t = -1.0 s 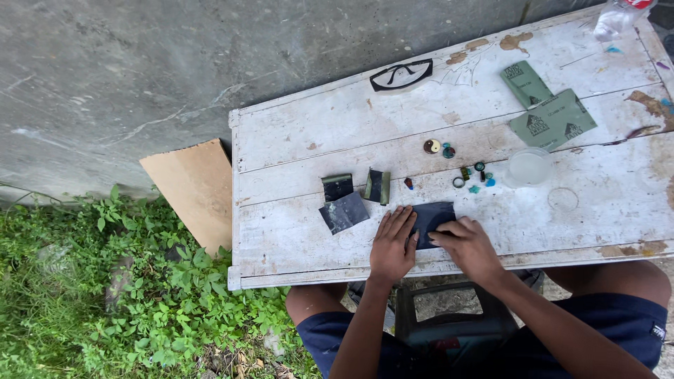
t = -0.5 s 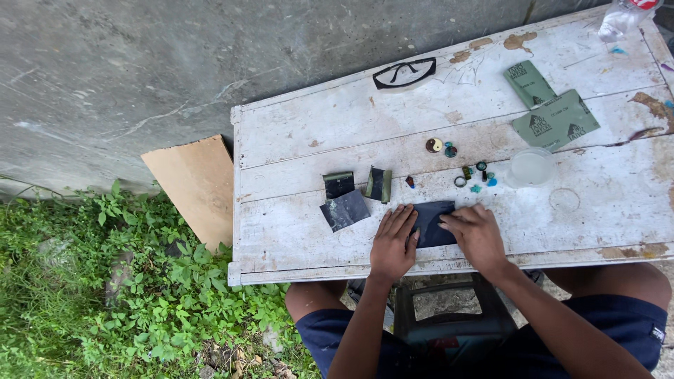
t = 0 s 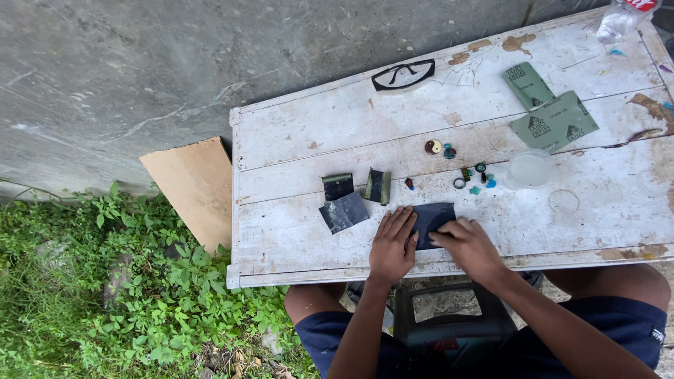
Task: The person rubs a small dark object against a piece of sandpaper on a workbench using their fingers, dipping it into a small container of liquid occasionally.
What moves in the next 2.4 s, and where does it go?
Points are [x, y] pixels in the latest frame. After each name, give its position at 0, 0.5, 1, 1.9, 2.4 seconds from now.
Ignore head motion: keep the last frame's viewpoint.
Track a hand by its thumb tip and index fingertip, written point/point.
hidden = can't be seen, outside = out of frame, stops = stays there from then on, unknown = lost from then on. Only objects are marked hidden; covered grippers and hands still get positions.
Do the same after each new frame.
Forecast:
small dark object: [432, 241] [444, 218] [432, 243] [439, 225] [432, 234]
right hand: [441, 239]/[428, 235] [446, 220]/[440, 216] [437, 235]/[429, 232] [440, 231]/[435, 227] [433, 240]/[429, 234]

